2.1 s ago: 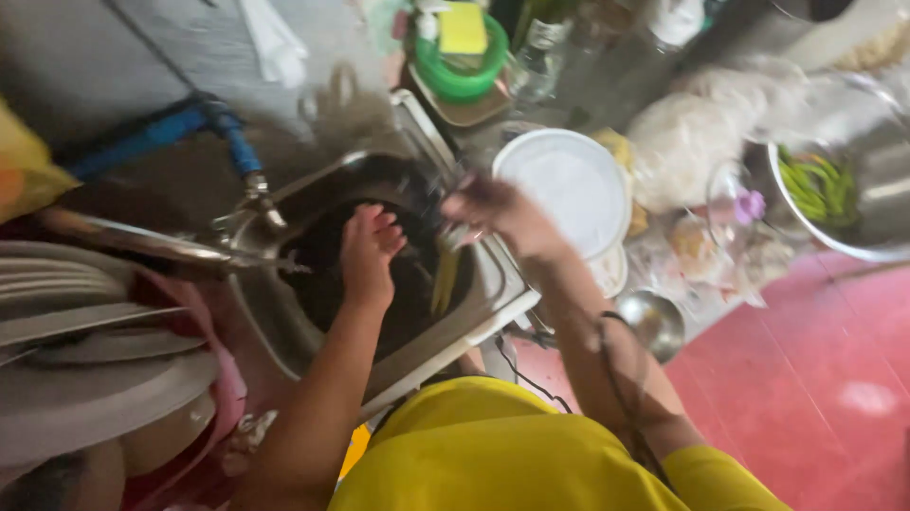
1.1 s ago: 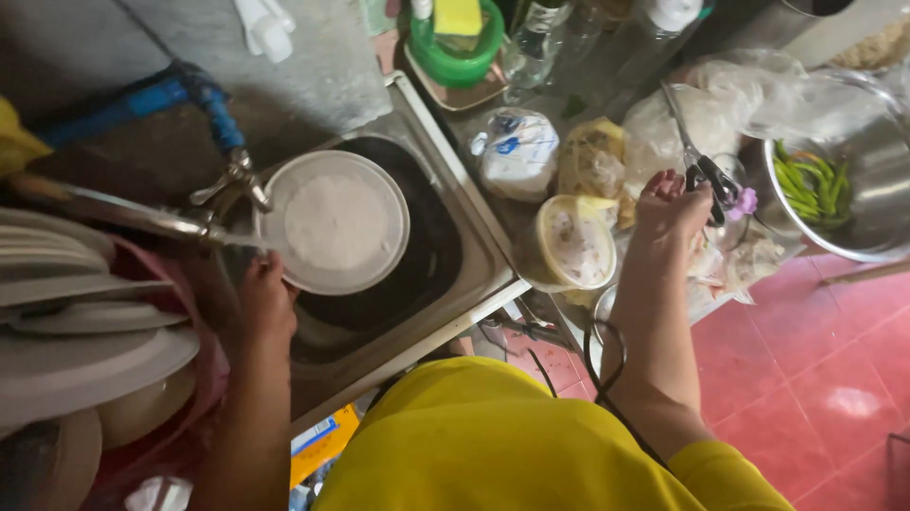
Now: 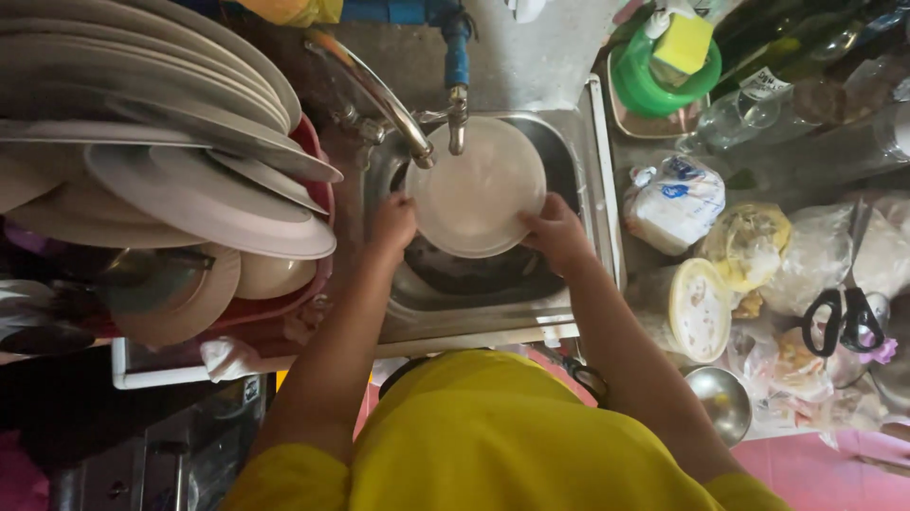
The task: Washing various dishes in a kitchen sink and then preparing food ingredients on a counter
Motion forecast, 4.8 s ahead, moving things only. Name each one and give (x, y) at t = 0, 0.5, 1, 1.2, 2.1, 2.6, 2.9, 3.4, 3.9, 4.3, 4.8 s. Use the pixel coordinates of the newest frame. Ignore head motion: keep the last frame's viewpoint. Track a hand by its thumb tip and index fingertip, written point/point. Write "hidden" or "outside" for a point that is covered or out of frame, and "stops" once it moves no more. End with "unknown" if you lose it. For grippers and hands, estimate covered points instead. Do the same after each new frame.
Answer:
round white plastic lid: (476, 187) (488, 186) (443, 187) (453, 198) (450, 194) (297, 248) outside (36, 93) outside stops
round black grill pan: (481, 265) (481, 265) (481, 265) (481, 265) (480, 252) (465, 219) (474, 221) (507, 198) (482, 212) (454, 214) (450, 220)
left hand: (406, 189)/(413, 189) (454, 177)/(452, 171) (397, 190)/(392, 190) (409, 200)/(403, 207) (424, 223)/(417, 216) (307, 308)/(289, 298) outside outside (147, 207)/(75, 181) (398, 234)/(363, 238) (406, 235)/(403, 256)
right hand: (520, 217)/(531, 200) (526, 238)/(515, 214) (487, 222)/(494, 210) (505, 221)/(512, 209) (538, 249)/(554, 212) (539, 270)/(525, 238) (527, 226)/(536, 233) (563, 189)/(572, 188) (541, 235)/(561, 204) (525, 213)/(539, 208) (443, 184)/(472, 152)

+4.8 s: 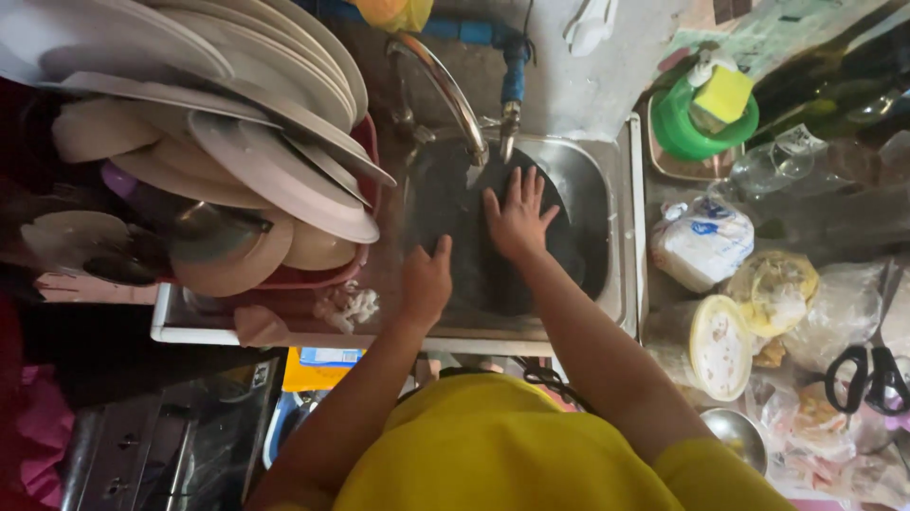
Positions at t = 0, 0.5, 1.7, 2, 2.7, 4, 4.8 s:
round black grill pan: (486, 227) (480, 202) (543, 210) (539, 209) (605, 208) (477, 222) (547, 209)
left hand: (445, 233)/(436, 256) (415, 207)/(398, 193) (476, 168)/(487, 174) (468, 168)/(469, 166) (514, 223)/(513, 212) (439, 192)/(432, 188) (444, 168)/(427, 170)
right hand: (484, 194)/(514, 169) (445, 259)/(444, 217) (571, 230)/(576, 220) (571, 229)/(573, 216) (679, 246)/(685, 229) (531, 239)/(537, 255) (595, 233)/(600, 231)

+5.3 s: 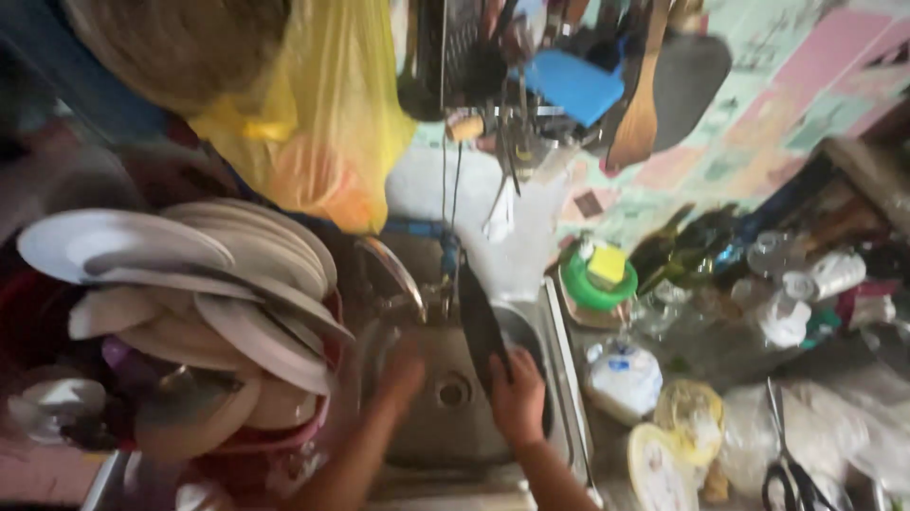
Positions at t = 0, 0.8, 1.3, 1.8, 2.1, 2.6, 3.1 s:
round black grill pan: (481, 326) (478, 343) (288, 175) (364, 89) (405, 43) (407, 15) (402, 29)
left hand: (415, 345)/(412, 331) (437, 337)/(435, 336) (174, 244)/(160, 235) (243, 52)/(229, 32) outside outside (384, 11)/(399, 60)
right hand: (499, 360)/(495, 360) (508, 369)/(513, 349) (500, 368)/(505, 354) (513, 372)/(517, 362) stops

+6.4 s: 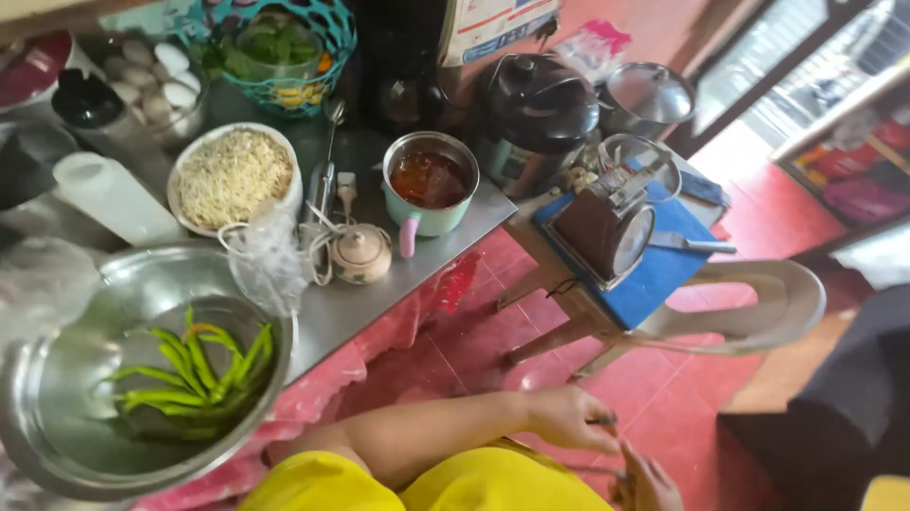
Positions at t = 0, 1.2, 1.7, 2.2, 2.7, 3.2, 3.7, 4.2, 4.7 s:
black power cord: (604, 454) (518, 349) (473, 243) (489, 285) (484, 268) (476, 271) (483, 252) (518, 186) (543, 145)
mint green electric pot of red sauce: (429, 182) (429, 182) (429, 182) (418, 184) (422, 177) (431, 173) (432, 163) stops
left hand: (616, 446)/(602, 432) (449, 304)/(443, 309) (430, 222)/(400, 182) (411, 243)/(387, 230) (414, 234)/(385, 225) (424, 228)/(389, 213) (441, 221)/(389, 202) (557, 191)/(565, 185) (562, 29)/(564, 41)
right hand: (621, 458)/(631, 427) (658, 437)/(638, 433) (526, 250)/(518, 237) (485, 233)/(487, 227) (476, 226)/(471, 218) (471, 224)/(467, 212) (481, 203)/(487, 189) (540, 170)/(530, 177) (537, 173)/(532, 177)

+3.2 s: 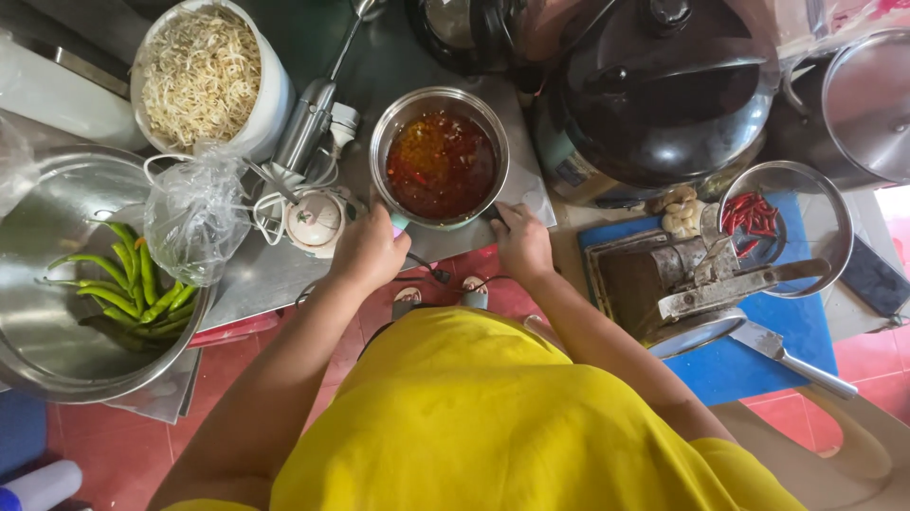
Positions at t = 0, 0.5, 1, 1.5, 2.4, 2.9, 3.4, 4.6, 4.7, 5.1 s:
black power cord: (469, 282) (478, 274) (517, 254) (562, 232) (565, 76) (528, 32) outside (300, 245) stops
left hand: (402, 229)/(374, 188) (410, 244)/(351, 194) (512, 347)/(532, 343) (658, 73)/(665, 87) unknown
right hand: (493, 221)/(495, 202) (504, 211)/(524, 192) (542, 263)/(520, 268) (530, 271)/(524, 270) (580, 114)/(574, 131) (527, 49)/(540, 68) (505, 19)/(521, 30) (465, 133)/(520, 74) (486, 192)/(528, 159) (387, 271)/(403, 262)

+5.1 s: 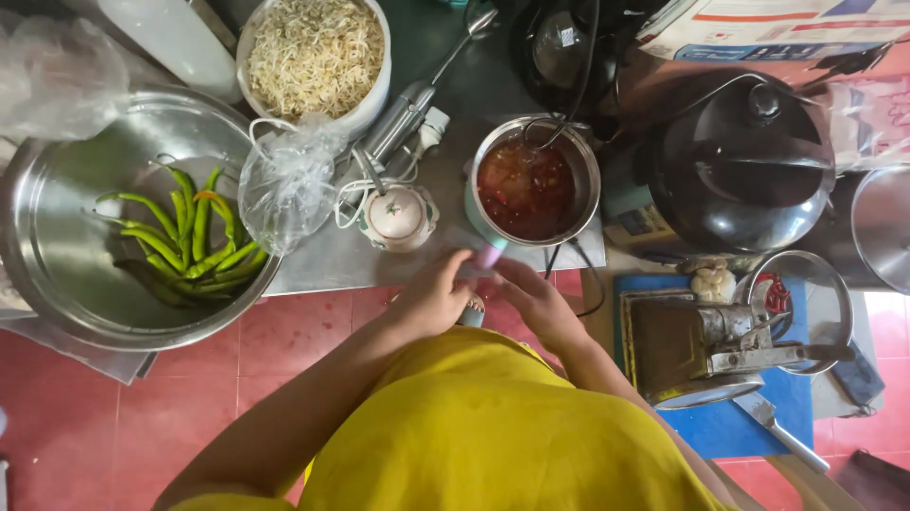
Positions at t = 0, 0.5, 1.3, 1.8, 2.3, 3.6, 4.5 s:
mint green electric pot of red sauce: (533, 183) (544, 194) (513, 183) (521, 183) stops
small ceramic jar with spoon: (400, 219) (400, 219) (400, 219) (408, 220) (426, 241) (404, 243) (418, 261)
small ceramic lid with knob: (395, 213) (395, 213) (395, 213) (403, 214) (424, 236) (343, 257) (340, 256)
left hand: (476, 286)/(474, 249) (487, 201)/(490, 197) (406, 247)/(386, 210) (426, 244)/(377, 189) (442, 268)/(402, 210) (348, 260)/(330, 249) (386, 282)/(385, 237)
right hand: (478, 275)/(484, 269) (522, 276)/(534, 278) (563, 233)/(568, 220) (571, 279)/(598, 239) (477, 301)/(473, 265) (386, 273)/(421, 213) (434, 272)/(456, 229)

